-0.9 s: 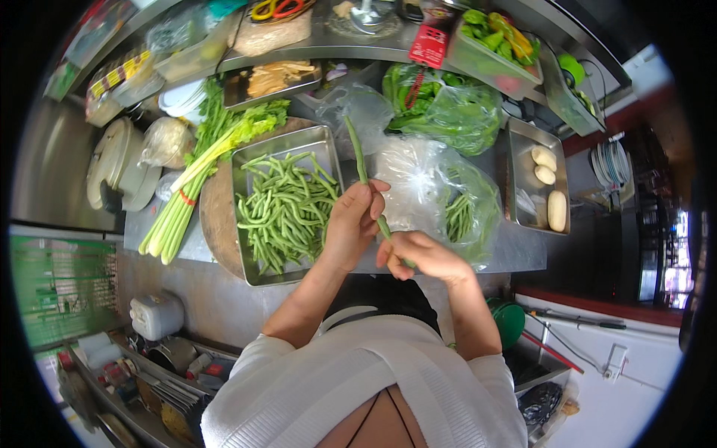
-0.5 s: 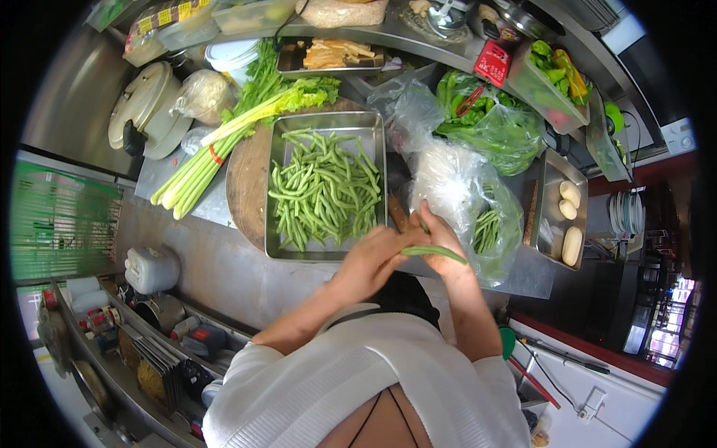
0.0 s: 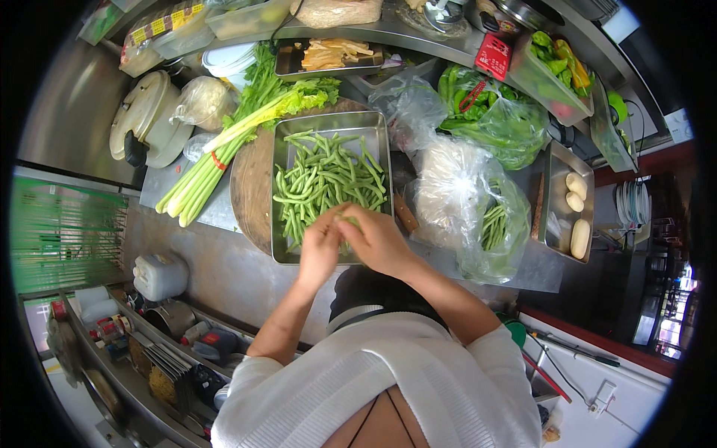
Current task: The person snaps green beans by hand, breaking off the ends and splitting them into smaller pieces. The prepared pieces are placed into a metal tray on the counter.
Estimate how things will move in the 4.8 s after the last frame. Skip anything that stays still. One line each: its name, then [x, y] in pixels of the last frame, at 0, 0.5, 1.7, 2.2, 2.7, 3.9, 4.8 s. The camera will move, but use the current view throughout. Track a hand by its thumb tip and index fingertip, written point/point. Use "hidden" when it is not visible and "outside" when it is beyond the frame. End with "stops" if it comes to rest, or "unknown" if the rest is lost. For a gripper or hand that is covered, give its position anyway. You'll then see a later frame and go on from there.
a few long green beans: hidden hidden [530, 222] [489, 231] [475, 229] [469, 212] [416, 273]
left hand: [339, 221]/[343, 204] [292, 192]/[286, 177] [517, 222]/[526, 195] [501, 230]/[490, 246] [488, 200]/[477, 230] [459, 174]/[475, 195] [428, 265]/[429, 265]
right hand: [341, 223]/[343, 221] [456, 193]/[458, 189] [545, 218]/[542, 209] [532, 223]/[527, 230] [519, 214]/[525, 193] [511, 220]/[514, 217] [531, 181]/[507, 194]

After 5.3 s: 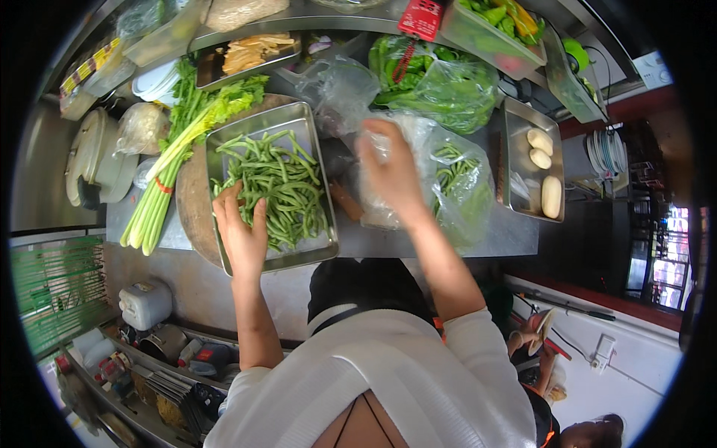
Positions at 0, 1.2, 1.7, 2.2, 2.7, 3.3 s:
small bunch of green beans: hidden [447, 203] [474, 197] [450, 192] [465, 202] [447, 202]
left hand: [262, 203]/[242, 183] [403, 246]/[412, 235] [458, 216]/[468, 184] [458, 203]/[469, 202] [463, 217]/[464, 213] [440, 217]/[439, 224]
right hand: [362, 146]/[370, 132] [450, 212]/[456, 213] [455, 222]/[468, 222] [426, 236]/[434, 227] [497, 203]/[498, 211] [473, 191]/[474, 180]

